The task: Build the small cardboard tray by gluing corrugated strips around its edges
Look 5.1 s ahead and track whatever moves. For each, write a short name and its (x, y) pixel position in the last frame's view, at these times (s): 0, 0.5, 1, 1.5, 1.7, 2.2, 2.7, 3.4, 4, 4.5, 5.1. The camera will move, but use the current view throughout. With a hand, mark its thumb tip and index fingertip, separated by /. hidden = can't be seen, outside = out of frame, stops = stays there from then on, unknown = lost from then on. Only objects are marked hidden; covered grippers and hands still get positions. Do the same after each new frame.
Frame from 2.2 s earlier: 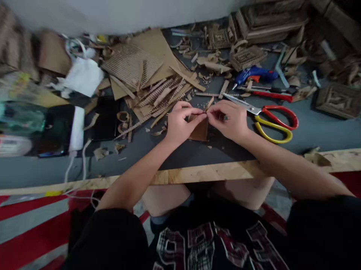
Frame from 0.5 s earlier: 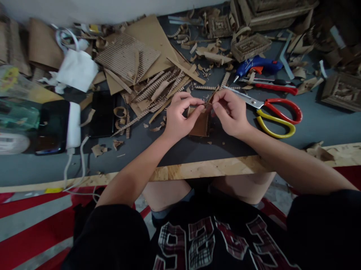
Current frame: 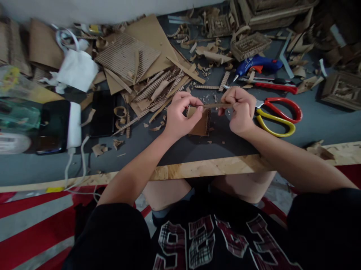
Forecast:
small thin cardboard strip: (214, 106) (202, 95) (206, 102) (206, 106) (206, 107) (204, 108) stops
left hand: (202, 107)/(200, 107) (193, 98)/(191, 102) (200, 102)/(198, 98) (206, 108)/(202, 108) (205, 109)/(202, 109) (200, 107)/(201, 109) (200, 107)/(200, 110) (200, 107)/(198, 108) (200, 108)/(198, 109) (198, 108)/(197, 108) (197, 110)/(197, 109)
right hand: (230, 97)/(235, 110) (229, 83)/(232, 78) (206, 107)/(204, 98) (208, 107)/(202, 104) (207, 107)/(201, 105) (206, 108)/(200, 106) (207, 109)/(200, 105) (207, 108)/(202, 110) (207, 111)/(204, 113) (204, 110)/(204, 110) (204, 108)/(205, 112)

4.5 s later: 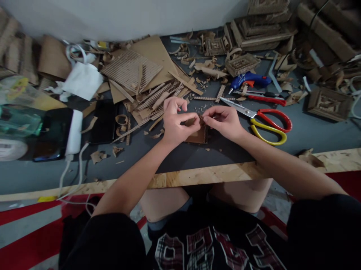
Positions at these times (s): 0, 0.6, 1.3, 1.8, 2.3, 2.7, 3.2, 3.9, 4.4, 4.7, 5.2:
small thin cardboard strip: (201, 117) (201, 118) (200, 106) (199, 109) (201, 110) (203, 110) (203, 112) (203, 113) stops
left hand: (196, 117)/(195, 117) (196, 119)/(195, 119) (181, 105)/(179, 108) (178, 115)/(185, 123) (200, 115)/(199, 104) (199, 114)/(201, 108) (198, 114)/(200, 110) (201, 116)/(200, 113) (201, 117)/(201, 117) stops
right hand: (201, 119)/(201, 119) (202, 118)/(203, 121) (209, 104)/(210, 108) (205, 109)/(207, 111) (204, 112)/(206, 113) (204, 113)/(203, 113) (203, 112)/(204, 117) (204, 111)/(206, 121) (204, 114)/(205, 121) (201, 118)/(205, 120) (201, 115)/(205, 120)

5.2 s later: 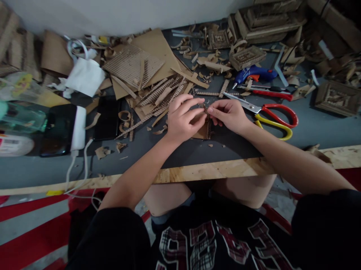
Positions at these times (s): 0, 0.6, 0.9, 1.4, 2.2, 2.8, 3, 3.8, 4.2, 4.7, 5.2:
left hand: (205, 114)/(203, 112) (203, 111)/(202, 113) (204, 111)/(202, 112) (202, 110)/(200, 112) (205, 112)/(201, 113) (206, 110)/(203, 111) (206, 110)/(203, 111) (201, 108)/(202, 111) (208, 117)/(200, 112) (206, 118)/(199, 113) (203, 114)/(200, 113)

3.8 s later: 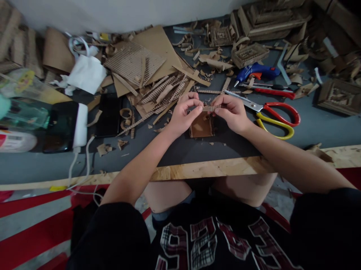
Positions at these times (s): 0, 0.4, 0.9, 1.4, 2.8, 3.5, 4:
left hand: (203, 106)/(203, 109) (209, 115)/(201, 110) (207, 116)/(201, 111) (204, 112)/(201, 111) (205, 108)/(203, 101) (204, 108)/(204, 108) (209, 116)/(206, 114)
right hand: (212, 109)/(214, 112) (210, 112)/(208, 113) (207, 112)/(207, 114) (212, 109)/(211, 111) (212, 105)/(210, 102) (206, 113)/(207, 112) (208, 121)/(207, 116)

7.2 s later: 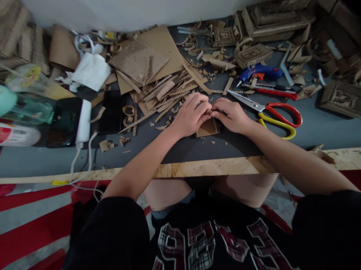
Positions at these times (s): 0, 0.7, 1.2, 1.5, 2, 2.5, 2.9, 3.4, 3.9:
small thin cardboard strip: (211, 112) (209, 108) (209, 112) (208, 113) (208, 114) (209, 112) (210, 112) (213, 107) (210, 104)
left hand: (212, 119)/(208, 114) (212, 114)/(206, 107) (215, 122)/(207, 112) (212, 120)/(205, 112) (211, 121)/(206, 114) (212, 120)/(205, 115) (211, 123)/(206, 113) (216, 117)/(211, 108) (209, 108)/(205, 110)
right hand: (210, 115)/(209, 117) (210, 112)/(210, 102) (210, 114)/(207, 117) (210, 114)/(208, 116) (210, 114)/(208, 118) (209, 116)/(210, 118) (210, 112)/(211, 115) (216, 107)/(214, 109) (215, 110)/(211, 103)

